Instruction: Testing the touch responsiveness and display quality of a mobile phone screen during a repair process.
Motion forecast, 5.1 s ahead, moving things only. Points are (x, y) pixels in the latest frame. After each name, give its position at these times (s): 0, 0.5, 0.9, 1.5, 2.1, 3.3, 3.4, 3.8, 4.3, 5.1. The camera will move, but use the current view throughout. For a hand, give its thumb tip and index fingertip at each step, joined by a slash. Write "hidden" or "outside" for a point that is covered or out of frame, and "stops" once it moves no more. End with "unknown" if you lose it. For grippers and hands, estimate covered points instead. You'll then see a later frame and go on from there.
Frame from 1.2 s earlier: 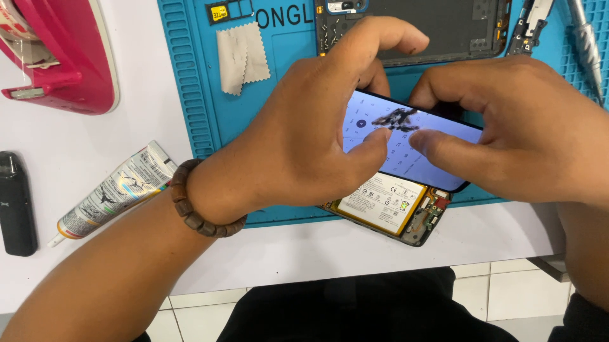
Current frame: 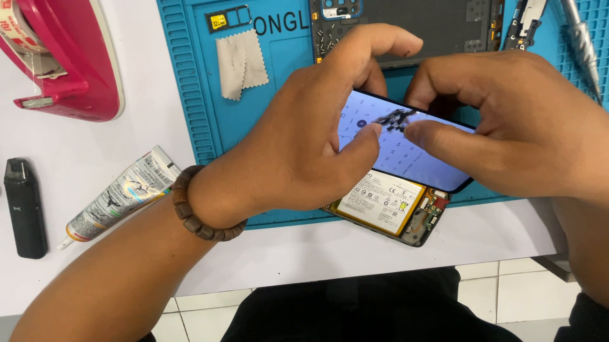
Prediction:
left hand: (367, 135)/(410, 46) (380, 131)/(411, 44) (378, 130)/(409, 53) (378, 132)/(410, 54) (380, 131)/(409, 54) (380, 132)/(409, 59) (380, 131)/(409, 59) (382, 133)/(409, 48) (389, 130)/(409, 45) (389, 132)/(405, 60)

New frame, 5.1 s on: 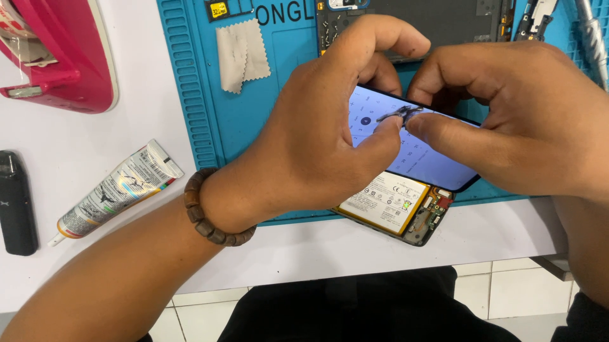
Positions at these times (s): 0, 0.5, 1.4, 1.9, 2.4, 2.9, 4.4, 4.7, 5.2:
left hand: (397, 127)/(416, 52) (394, 128)/(421, 40) (395, 127)/(418, 39) (392, 111)/(417, 38) (390, 112)/(418, 45) (381, 118)/(416, 33) (397, 140)/(425, 32) (397, 138)/(423, 48) (397, 140)/(425, 38)
right hand: (421, 118)/(417, 117) (423, 117)/(417, 116) (424, 118)/(421, 112) (426, 114)/(433, 113) (426, 114)/(431, 115) (431, 120)/(429, 114) (430, 135)/(426, 128) stops

